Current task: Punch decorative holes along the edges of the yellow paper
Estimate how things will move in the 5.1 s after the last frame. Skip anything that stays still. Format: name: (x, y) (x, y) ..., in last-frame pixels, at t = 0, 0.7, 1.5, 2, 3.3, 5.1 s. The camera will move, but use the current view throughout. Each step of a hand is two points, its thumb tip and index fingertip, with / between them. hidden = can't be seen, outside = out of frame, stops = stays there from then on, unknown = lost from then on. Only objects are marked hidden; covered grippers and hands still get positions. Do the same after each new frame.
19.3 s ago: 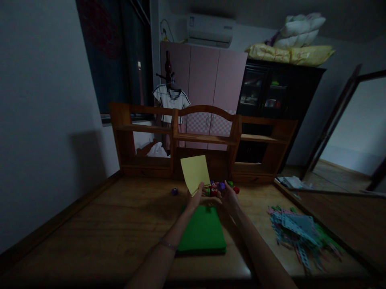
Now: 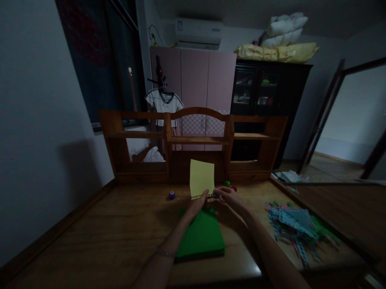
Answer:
yellow paper sheet: (202, 178) (207, 180) (204, 179) (204, 180) (206, 180) (188, 178)
left hand: (208, 190)/(208, 190) (209, 192)/(208, 191) (210, 192)/(211, 192) (210, 193)/(212, 192) (210, 193)/(209, 191) (197, 184)/(202, 195)

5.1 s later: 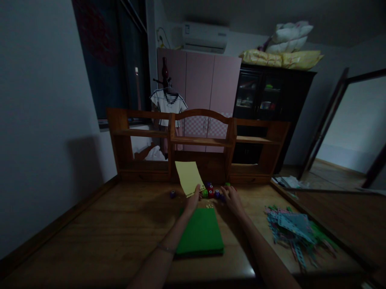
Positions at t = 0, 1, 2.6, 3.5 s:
yellow paper sheet: (190, 177) (211, 180) (181, 165) (171, 173)
left hand: (198, 184)/(203, 195) (219, 207)/(220, 202) (190, 171)/(198, 177) (181, 179)/(188, 186)
right hand: (224, 190)/(222, 190) (223, 188)/(222, 193) (157, 243)/(151, 240) (215, 187)/(211, 184)

